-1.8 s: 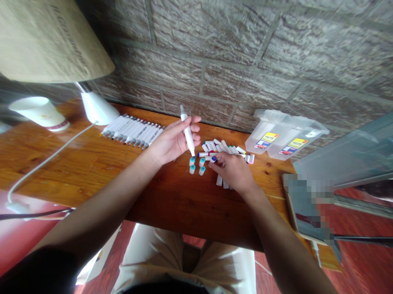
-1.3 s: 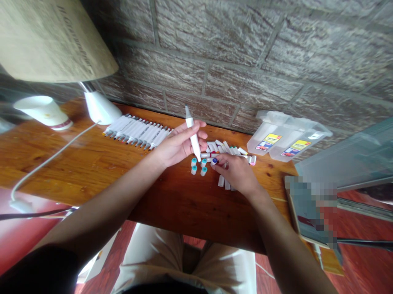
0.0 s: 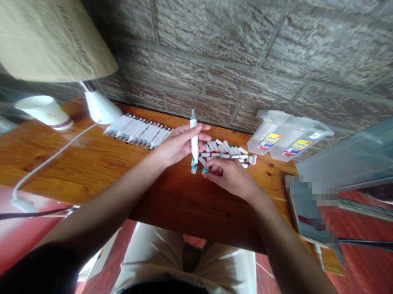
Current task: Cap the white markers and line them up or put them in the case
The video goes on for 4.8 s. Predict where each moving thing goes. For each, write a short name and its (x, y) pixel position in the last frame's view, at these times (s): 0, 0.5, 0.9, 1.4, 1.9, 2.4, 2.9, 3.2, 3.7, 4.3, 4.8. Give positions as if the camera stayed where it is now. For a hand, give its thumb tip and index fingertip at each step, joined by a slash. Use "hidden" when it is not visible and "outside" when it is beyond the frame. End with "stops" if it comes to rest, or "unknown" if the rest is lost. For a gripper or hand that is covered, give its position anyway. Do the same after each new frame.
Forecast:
white cap with teal end: (203, 162) (201, 161) (201, 161) (201, 160) (200, 161) (208, 168) (206, 162) stops
right hand: (206, 174)/(205, 171) (199, 176)/(200, 171) (198, 177)/(198, 170) (198, 177)/(197, 171) (198, 178)/(198, 170) (211, 171)/(205, 170) (209, 163)/(203, 158) (209, 161)/(201, 158) (215, 165)/(210, 159) (218, 164)/(214, 166) (214, 171)/(208, 167)

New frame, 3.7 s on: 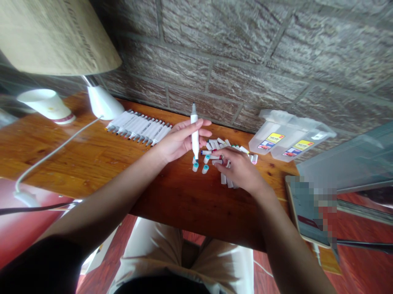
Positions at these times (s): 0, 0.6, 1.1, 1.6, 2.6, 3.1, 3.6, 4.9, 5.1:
white dual-tip marker: (195, 132) (195, 132) (195, 132) (195, 133) (195, 133) (195, 132) (200, 148) (241, 138) (251, 137)
white cap with dark blue end: (207, 153) (207, 153) (207, 153) (207, 153) (213, 146) (219, 152) (221, 145) (211, 140) (211, 140)
left hand: (206, 118)/(210, 124) (205, 118)/(209, 123) (205, 119)/(210, 124) (206, 119)/(210, 124) (206, 120)/(210, 124) (206, 119)/(210, 123) (210, 141)/(217, 146) (215, 135)/(220, 135) (214, 137)/(220, 128)
right hand: (217, 163)/(211, 157) (219, 163)/(215, 164) (215, 169)/(209, 165) (221, 154)/(214, 152) (216, 151)/(211, 147) (217, 159)/(216, 150) (227, 145)/(225, 139) (238, 141)/(243, 140) (254, 135)/(254, 134)

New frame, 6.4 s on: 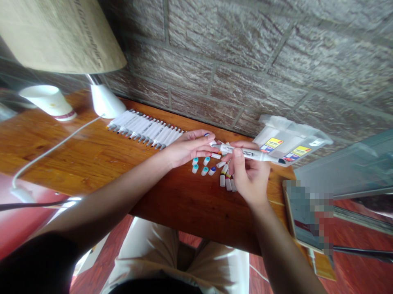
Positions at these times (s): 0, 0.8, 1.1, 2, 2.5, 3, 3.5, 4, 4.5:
white dual-tip marker: (251, 154) (259, 155) (263, 153) (234, 161) (233, 165) (242, 165) (242, 167) (241, 167) (244, 162)
white cap with dark blue end: (211, 140) (211, 141) (211, 141) (214, 147) (219, 159) (229, 154) (228, 154) (227, 155) (231, 152)
left hand: (217, 138)/(214, 139) (216, 138)/(214, 138) (216, 138)/(214, 137) (221, 152)/(220, 146) (224, 156)/(225, 150) (224, 152)/(224, 145) (225, 159)/(227, 150) (224, 160)/(227, 151) (223, 151)/(224, 145)
right hand: (234, 151)/(230, 146) (243, 150)/(237, 151) (251, 149)/(242, 152) (219, 154)/(217, 150) (218, 161)/(219, 162) (230, 148)/(227, 154) (230, 151)/(226, 156) (230, 152)/(225, 154) (229, 151)/(228, 151)

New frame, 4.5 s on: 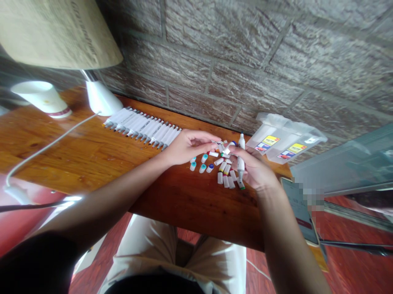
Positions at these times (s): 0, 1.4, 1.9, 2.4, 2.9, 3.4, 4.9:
white dual-tip marker: (241, 158) (246, 157) (251, 161) (251, 162) (246, 162) (256, 160) (195, 122)
white cap with dark blue end: (228, 149) hidden hidden hidden hidden hidden (218, 158)
left hand: (220, 148)/(221, 142) (220, 148)/(218, 146) (225, 161)/(224, 155) (225, 168)/(226, 160) (225, 159)/(224, 163) (225, 148)/(217, 156) (198, 123)/(197, 118)
right hand: (227, 148)/(225, 148) (239, 139)/(239, 152) (246, 138)/(244, 157) (247, 138)/(241, 156) (245, 138)/(236, 155) (249, 138)/(246, 155) (262, 135)/(255, 159)

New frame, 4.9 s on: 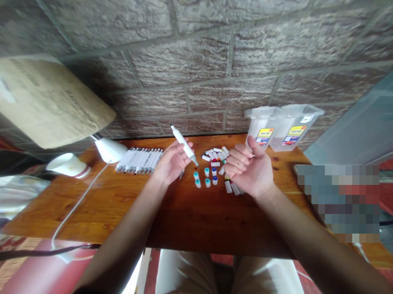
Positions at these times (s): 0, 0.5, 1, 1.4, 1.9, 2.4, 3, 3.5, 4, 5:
white dual-tip marker: (184, 145) (183, 145) (186, 147) (191, 153) (205, 179) (205, 179) (204, 178) (204, 185) (205, 169) (233, 158)
white cap with teal end: (208, 183) (208, 183) (208, 182) (211, 173) (228, 147) (224, 151) (218, 156) (212, 157) (203, 145) (237, 137)
left hand: (186, 145)/(185, 141) (184, 145)/(184, 140) (188, 147)/(187, 141) (193, 154)/(195, 147) (205, 182)/(212, 175) (206, 186)/(211, 176) (207, 183)/(212, 173) (206, 180)/(217, 168) (207, 168)/(211, 154) (194, 145)/(201, 154)
right hand: (248, 135)/(252, 160) (244, 137)/(227, 141) (204, 184)/(205, 180) (206, 178)/(206, 175) (232, 143)/(230, 140) (225, 149)/(223, 145) (219, 158)/(214, 150) (213, 165)/(209, 151) (212, 164)/(207, 149) (238, 144)/(230, 147)

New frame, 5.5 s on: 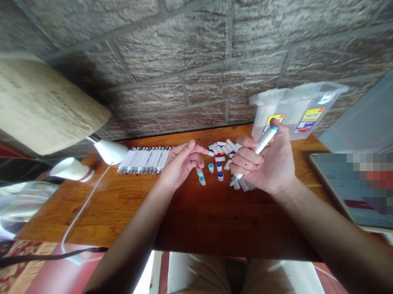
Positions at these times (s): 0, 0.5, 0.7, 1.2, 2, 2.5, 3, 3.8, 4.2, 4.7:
white dual-tip marker: (253, 156) (256, 159) (257, 159) (249, 160) (215, 157) (181, 137) (181, 137) (177, 136) (181, 136) (189, 141)
white cap with teal end: (270, 134) (273, 137) (274, 137) (262, 137) (220, 132) (173, 118) (169, 120) (158, 120) (162, 120) (171, 124)
white cap with teal end: (202, 180) (202, 180) (202, 180) (202, 180) (202, 180) (201, 180) (207, 169) (206, 158) (204, 159) (208, 162)
left hand: (196, 140)/(202, 151) (199, 144)/(203, 151) (201, 146)/(204, 152) (205, 150)/(208, 154) (214, 165)/(217, 157) (183, 135)/(186, 127) (184, 137)/(185, 130) (182, 136)/(179, 130) (189, 141)/(185, 135) (198, 148)/(198, 140)
right hand: (283, 110)/(259, 149) (288, 112)/(262, 151) (285, 113)/(263, 151) (272, 115)/(252, 150) (225, 144)/(210, 147) (202, 182)/(202, 180) (210, 167)/(208, 166) (213, 156)/(212, 158) (208, 163)/(205, 162) (209, 160)/(206, 163)

